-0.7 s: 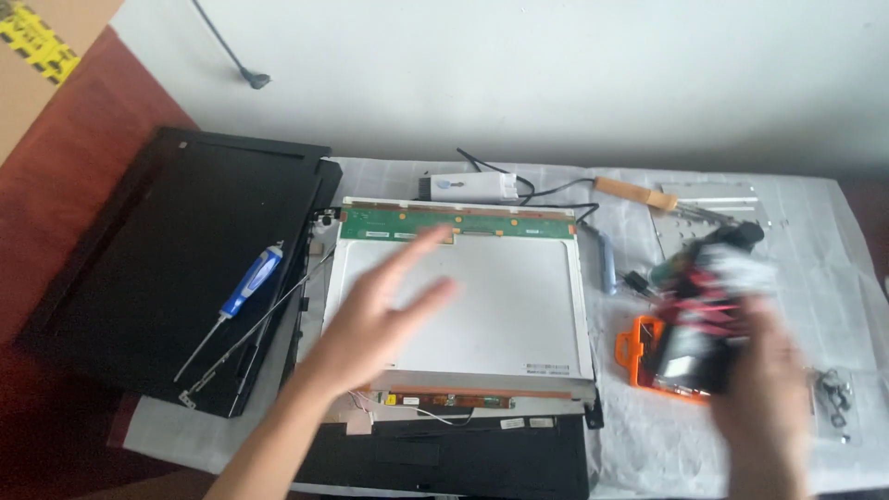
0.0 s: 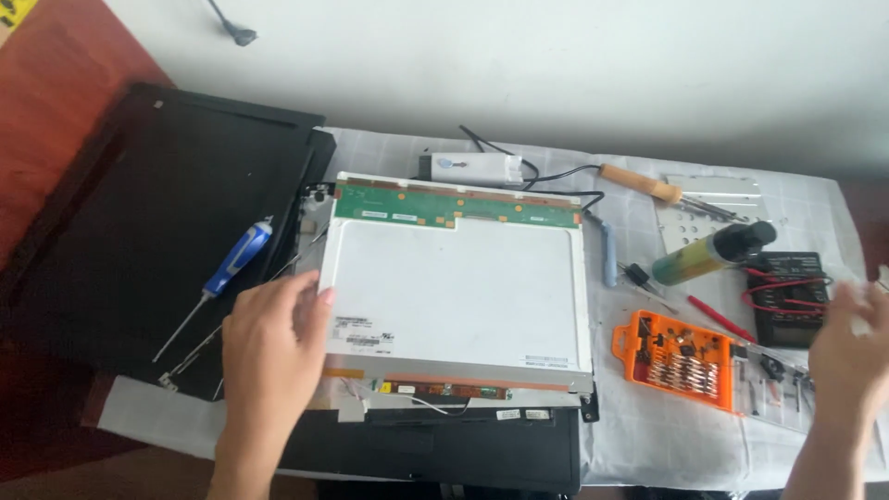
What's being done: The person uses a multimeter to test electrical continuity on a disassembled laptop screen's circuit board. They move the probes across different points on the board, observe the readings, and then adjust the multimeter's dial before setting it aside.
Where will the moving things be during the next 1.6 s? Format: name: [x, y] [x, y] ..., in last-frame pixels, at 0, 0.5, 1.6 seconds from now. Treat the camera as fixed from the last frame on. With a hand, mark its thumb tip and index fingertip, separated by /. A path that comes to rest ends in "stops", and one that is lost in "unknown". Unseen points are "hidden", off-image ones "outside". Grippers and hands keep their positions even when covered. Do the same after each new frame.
blue-handled screwdriver: [222, 278] [230, 269] [247, 277]
left hand: [331, 296]/[319, 277] [278, 289]/[233, 245] [302, 281]/[289, 253]
right hand: [844, 287]/[862, 287] [572, 335]/[586, 309] [596, 309]/[587, 302]

